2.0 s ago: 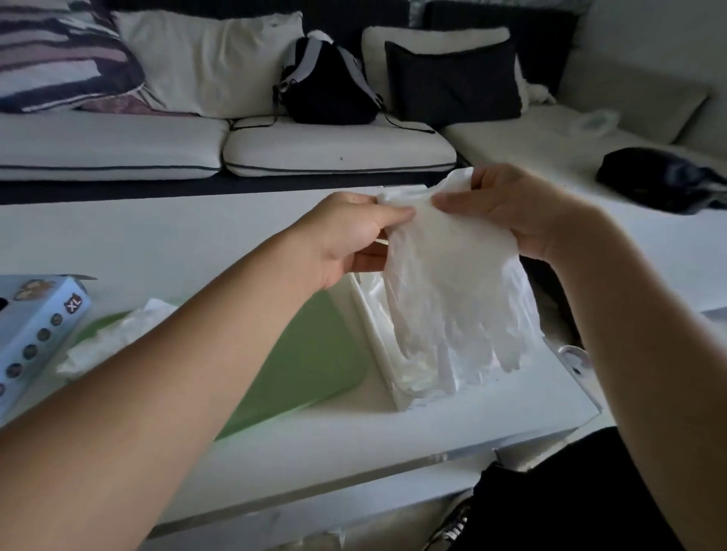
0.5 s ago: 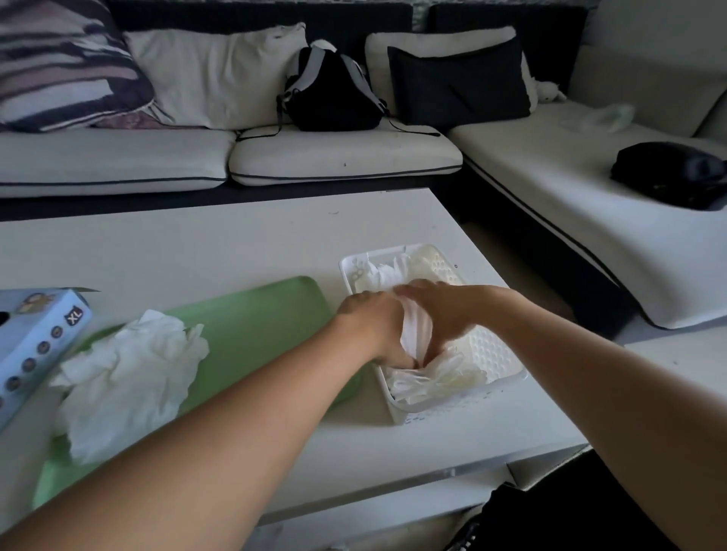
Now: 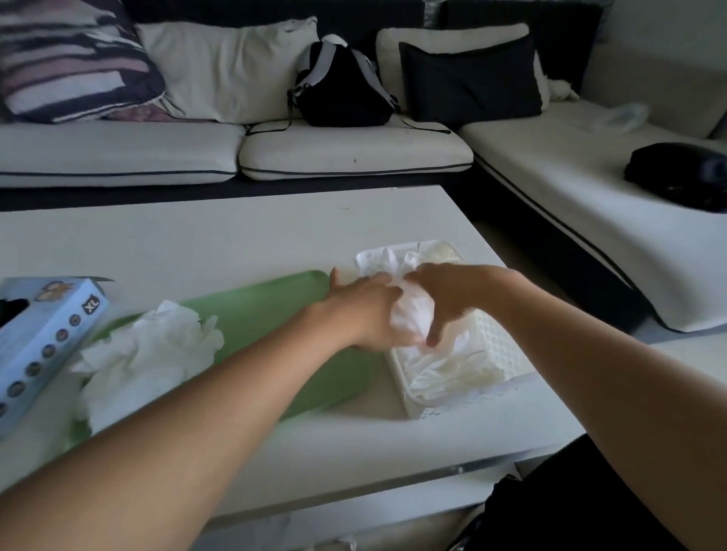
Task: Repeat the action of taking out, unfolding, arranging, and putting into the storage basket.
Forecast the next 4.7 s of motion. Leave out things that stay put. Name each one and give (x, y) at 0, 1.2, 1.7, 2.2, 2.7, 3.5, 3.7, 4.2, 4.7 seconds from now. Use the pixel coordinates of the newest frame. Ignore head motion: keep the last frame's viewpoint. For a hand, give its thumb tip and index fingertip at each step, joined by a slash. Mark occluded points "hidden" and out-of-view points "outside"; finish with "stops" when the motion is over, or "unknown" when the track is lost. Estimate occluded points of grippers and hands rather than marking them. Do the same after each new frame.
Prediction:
white disposable gloves: (418, 316) (337, 327) stops
white disposable glove: hidden (120, 396) (96, 395) (204, 331) (252, 294) (244, 272) (234, 250) (252, 327) (256, 366)
left hand: (430, 336)/(405, 295) (127, 405)/(136, 335) (129, 390)/(126, 347) (180, 290)/(198, 271) (251, 272)/(278, 233) (235, 228)/(232, 229) (247, 256)/(239, 257) (293, 402)/(280, 400) (236, 355)/(241, 340)
right hand: (428, 349)/(408, 280) (195, 417)/(194, 417) (168, 430)/(182, 431) (237, 257)/(226, 268) (246, 243)/(247, 261) (261, 234)/(262, 231) (269, 261)/(273, 257) (305, 404)/(304, 390) (269, 381)/(272, 362)

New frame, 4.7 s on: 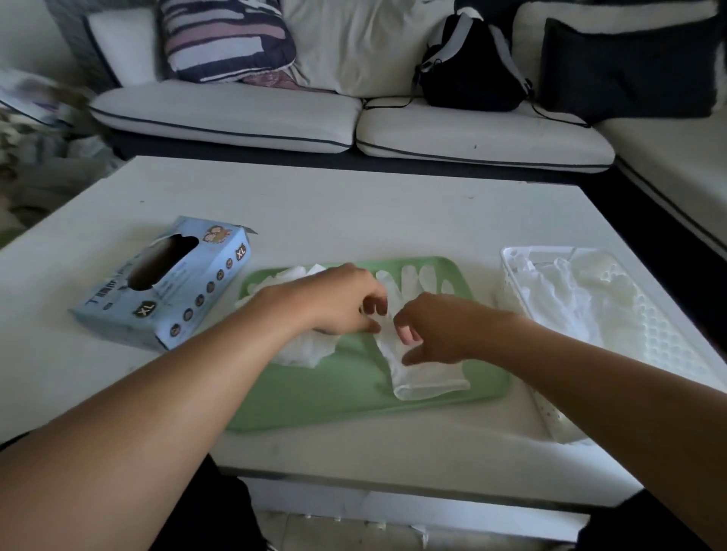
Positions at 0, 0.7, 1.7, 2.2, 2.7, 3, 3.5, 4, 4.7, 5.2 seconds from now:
white disposable glove: hidden (296, 318) (410, 281) (427, 268) (444, 310) (437, 371) (411, 269) (418, 313) (428, 325) (425, 327)
left hand: (381, 329)/(383, 314) (269, 335)/(289, 287) (456, 272)/(435, 246) (428, 221)/(452, 232) (434, 295)/(436, 297) (416, 326)/(399, 339) (389, 296)/(400, 287) (393, 343)/(406, 350) (427, 363)/(399, 335) (432, 379)/(402, 338)
right hand: (404, 360)/(407, 343) (308, 340)/(309, 338) (434, 251)/(406, 253) (450, 254)/(462, 235) (460, 282)/(445, 291) (445, 327)/(448, 334) (436, 290)/(429, 288) (448, 334)/(429, 334) (442, 297)/(464, 303) (456, 283)/(459, 277)

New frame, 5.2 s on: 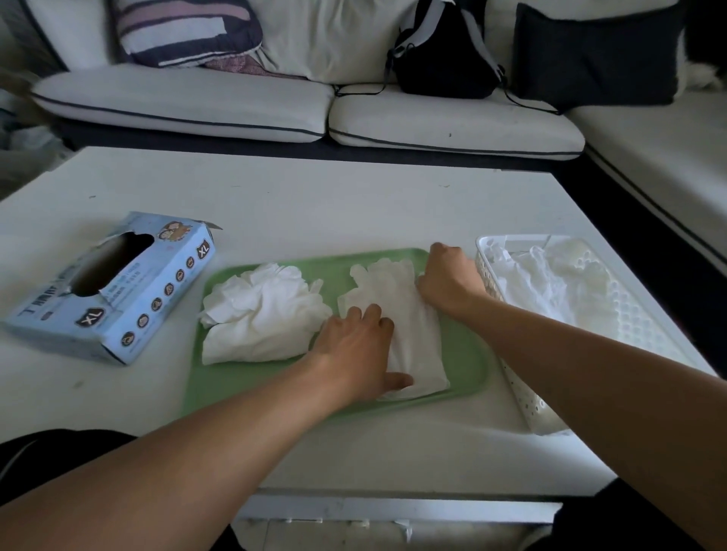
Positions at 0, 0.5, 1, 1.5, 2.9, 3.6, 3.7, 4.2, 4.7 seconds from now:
white disposable glove: hidden hidden hidden hidden hidden (437, 315) (451, 330) (498, 302) outside
white disposable glove: (402, 322) (403, 325) (403, 324) (404, 323) (401, 314) (414, 302) (425, 315) (460, 289) (652, 340)
left hand: (411, 377)/(379, 334) (403, 391)/(378, 337) (403, 391)/(380, 336) (404, 391)/(379, 335) (436, 390)/(371, 322) (432, 246)/(399, 266) (452, 251)/(421, 263) (478, 221)/(459, 236) (646, 252)/(643, 246)
right hand: (433, 274)/(435, 269) (398, 266)/(414, 267) (404, 265)/(401, 262) (395, 261)/(401, 265) (414, 383)/(423, 365) (444, 309)/(433, 249) (445, 279)/(432, 256) (515, 218)/(480, 241) (717, 232)/(661, 253)

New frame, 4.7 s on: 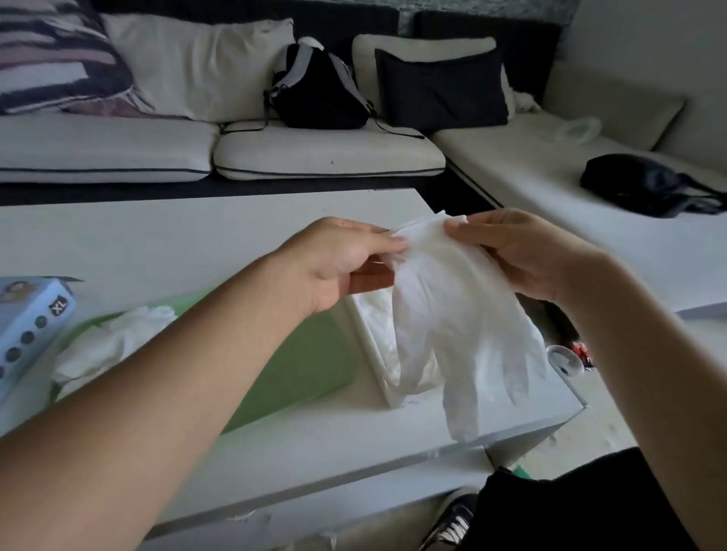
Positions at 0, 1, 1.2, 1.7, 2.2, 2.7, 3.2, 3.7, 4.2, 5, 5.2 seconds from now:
white disposable glove: (457, 312) (423, 319) (419, 323) (400, 319) (405, 292) stops
white disposable glove: hidden hidden hidden hidden hidden hidden (150, 367) (159, 368) (166, 361) (202, 276) (243, 299)
left hand: (407, 249)/(405, 245) (418, 359)/(425, 354) (424, 330)/(390, 309) (406, 359)/(366, 312) (202, 327)/(206, 291) (57, 426)/(79, 345) (110, 419)/(107, 347) (116, 375)/(96, 344) (113, 377)/(113, 320) (138, 267)/(142, 242) (237, 296)/(231, 235)
right hand: (446, 228)/(432, 247) (445, 317)/(442, 327) (418, 312)/(413, 289) (420, 376)/(391, 278) (250, 332)/(241, 310) (118, 408)/(100, 376) (174, 371)/(164, 368) (172, 402)/(170, 400) (216, 303)/(218, 304) (226, 247)/(228, 247) (222, 254)/(220, 251)

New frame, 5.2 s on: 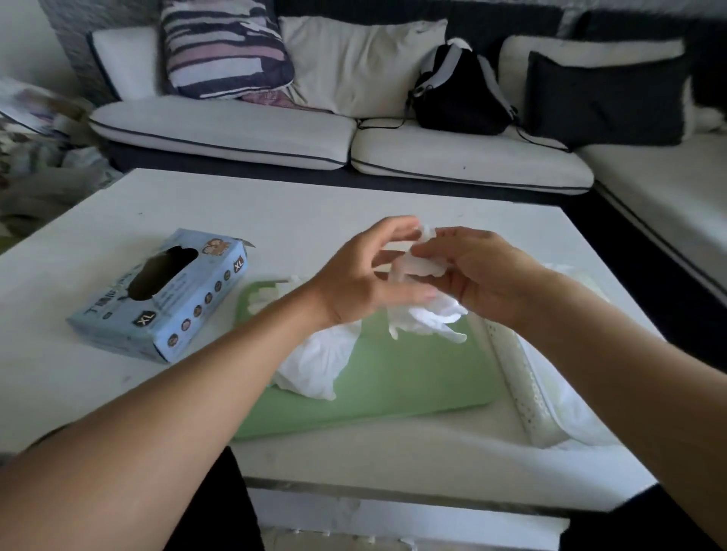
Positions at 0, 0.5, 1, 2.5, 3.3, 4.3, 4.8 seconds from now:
white disposable glove: (426, 298) (420, 315) (418, 240) (410, 367) stops
white disposable glove: hidden hidden hidden (319, 334) (291, 301) (408, 307) (414, 354)
left hand: (433, 295)/(420, 232) (423, 260)/(442, 269) (396, 199)/(382, 226) (304, 392)/(307, 337) (256, 366)/(265, 288) (421, 267)/(441, 252) (401, 314)/(401, 312)
right hand: (413, 250)/(405, 246) (442, 286)/(424, 282) (456, 204)/(457, 210) (365, 356)/(358, 304) (311, 274)/(299, 292) (437, 271)/(426, 250) (427, 313)/(414, 292)

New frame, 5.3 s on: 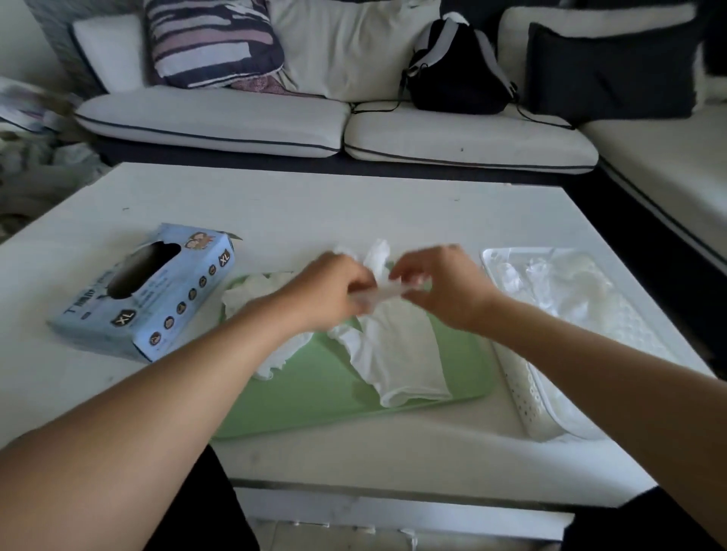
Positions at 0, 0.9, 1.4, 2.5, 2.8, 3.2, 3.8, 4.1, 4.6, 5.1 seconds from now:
white disposable glove: (398, 350) hidden hidden hidden hidden hidden hidden (418, 304) (468, 281) (639, 304)
white disposable glove: (377, 282) (393, 337) (392, 344) (400, 338) (402, 338) (400, 336) (396, 324) (421, 303) (476, 277) (653, 298)
left hand: (371, 306)/(374, 304) (379, 324)/(373, 323) (353, 314)/(349, 295) (381, 346)/(368, 303) (385, 356)/(370, 305) (404, 357)/(390, 343) (431, 393)/(403, 377) (420, 289)/(404, 293) (478, 207)/(475, 211) (623, 188)/(605, 193)
right hand: (406, 289)/(390, 279) (416, 365)/(407, 359) (379, 324)/(360, 292) (428, 295)/(431, 291) (397, 301)/(403, 300) (414, 379)/(423, 362) (431, 363)/(438, 366) (459, 278)/(446, 288) (517, 199)/(517, 201) (659, 218)/(638, 219)

